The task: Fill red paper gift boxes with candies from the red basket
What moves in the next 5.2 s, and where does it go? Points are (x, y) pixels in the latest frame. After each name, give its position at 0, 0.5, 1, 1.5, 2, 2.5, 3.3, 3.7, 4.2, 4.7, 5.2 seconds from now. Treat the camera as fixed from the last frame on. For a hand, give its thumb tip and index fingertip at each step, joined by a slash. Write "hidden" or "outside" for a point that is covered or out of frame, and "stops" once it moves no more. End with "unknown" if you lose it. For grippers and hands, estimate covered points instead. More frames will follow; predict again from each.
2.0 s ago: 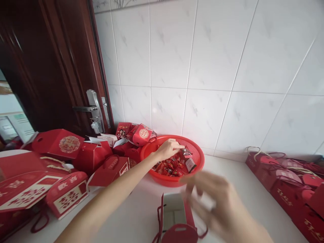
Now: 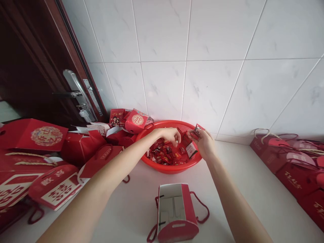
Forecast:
red gift box with round gold emblem: (176, 212) (176, 212) (176, 212) (176, 212) (176, 212) (176, 212) (176, 212) (176, 212) (176, 212) (176, 212) (179, 221)
handful of candies with green-white packet: (196, 130) (197, 131) (200, 134) (199, 134) (191, 131) (190, 131) (190, 132) (187, 132) (186, 136) (167, 189) (174, 205)
left hand: (175, 148)/(178, 145) (179, 142)/(184, 138) unknown
right hand: (195, 127)/(196, 130) (195, 126)/(195, 130) (201, 127)/(200, 131) (200, 127)/(199, 131) (195, 127)/(194, 127) (193, 128)/(191, 130) (189, 130)/(185, 132) (187, 132)/(186, 134) (191, 132)/(189, 134) (175, 176)/(177, 182) (176, 192)/(179, 199)

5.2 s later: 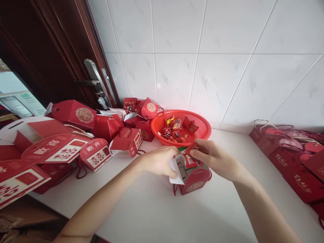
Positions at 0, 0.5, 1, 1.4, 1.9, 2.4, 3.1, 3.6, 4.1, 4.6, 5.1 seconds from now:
handful of candies with green-white packet: (190, 158) (193, 160) (190, 166) (189, 175) (189, 175) (189, 175) hidden hidden hidden hidden hidden
left hand: (175, 177)/(180, 165) (174, 178)/(187, 147) (176, 178)/(186, 150) (178, 180)/(187, 150) (180, 182)/(189, 149) (187, 170)/(192, 149) (196, 171)/(198, 157) (195, 169)/(199, 162) (190, 165)/(196, 158) (190, 162)/(192, 161) (173, 166)/(184, 157)
right hand: (190, 153)/(193, 158) (194, 159)/(196, 163) (192, 165)/(195, 167) (201, 171)/(202, 170) (209, 173)/(207, 171) (210, 181)/(209, 181) (205, 172)/(211, 175) (206, 166)/(207, 165) (207, 168)/(208, 167) (202, 164)/(198, 162) (196, 171)/(195, 169)

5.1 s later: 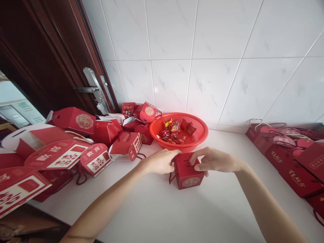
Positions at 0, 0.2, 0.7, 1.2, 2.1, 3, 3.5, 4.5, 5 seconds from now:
red gift box with round gold emblem: (189, 171) (189, 172) (188, 172) (191, 173) (194, 168) (205, 171) (208, 165) (223, 165) outside
left hand: (172, 167)/(183, 158) (172, 163)/(182, 154) (183, 150)/(187, 144) (186, 168)/(191, 163) (195, 156)/(191, 147) (199, 170)/(198, 156) (202, 175)/(200, 153) (198, 178)/(196, 154) (201, 178)/(200, 159)
right hand: (194, 171)/(193, 169) (196, 174)/(193, 170) (193, 159)/(199, 165) unknown

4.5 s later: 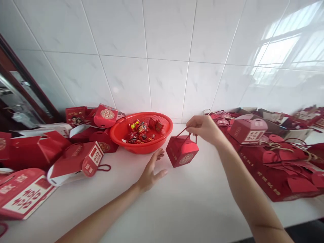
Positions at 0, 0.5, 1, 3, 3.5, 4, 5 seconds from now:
red gift box with round gold emblem: (182, 151) (237, 138) (284, 126) hidden hidden hidden hidden
red gift box with double-happiness label: (77, 163) (77, 163) (77, 163) (78, 163) (75, 156) (99, 162) (143, 173)
left hand: (166, 169)/(163, 149) (169, 169)/(167, 153) (170, 171)/(169, 155) (72, 179)/(61, 191) (62, 150)/(66, 148) unknown

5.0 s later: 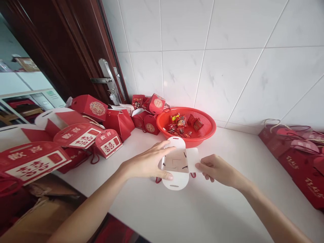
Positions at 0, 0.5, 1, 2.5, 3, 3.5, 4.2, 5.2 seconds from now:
red gift box with double-happiness label: (176, 163) (177, 169) (183, 161) (178, 161) stops
handful of red wrapped candies: hidden hidden hidden hidden hidden (178, 122) (199, 114) (208, 117)
left hand: (173, 179)/(180, 146) (175, 188)/(183, 154) (177, 181)/(181, 158) (169, 126)/(174, 130) (171, 131)/(174, 130) (179, 118)/(183, 120) (184, 114)/(189, 109) (182, 120)/(182, 120)

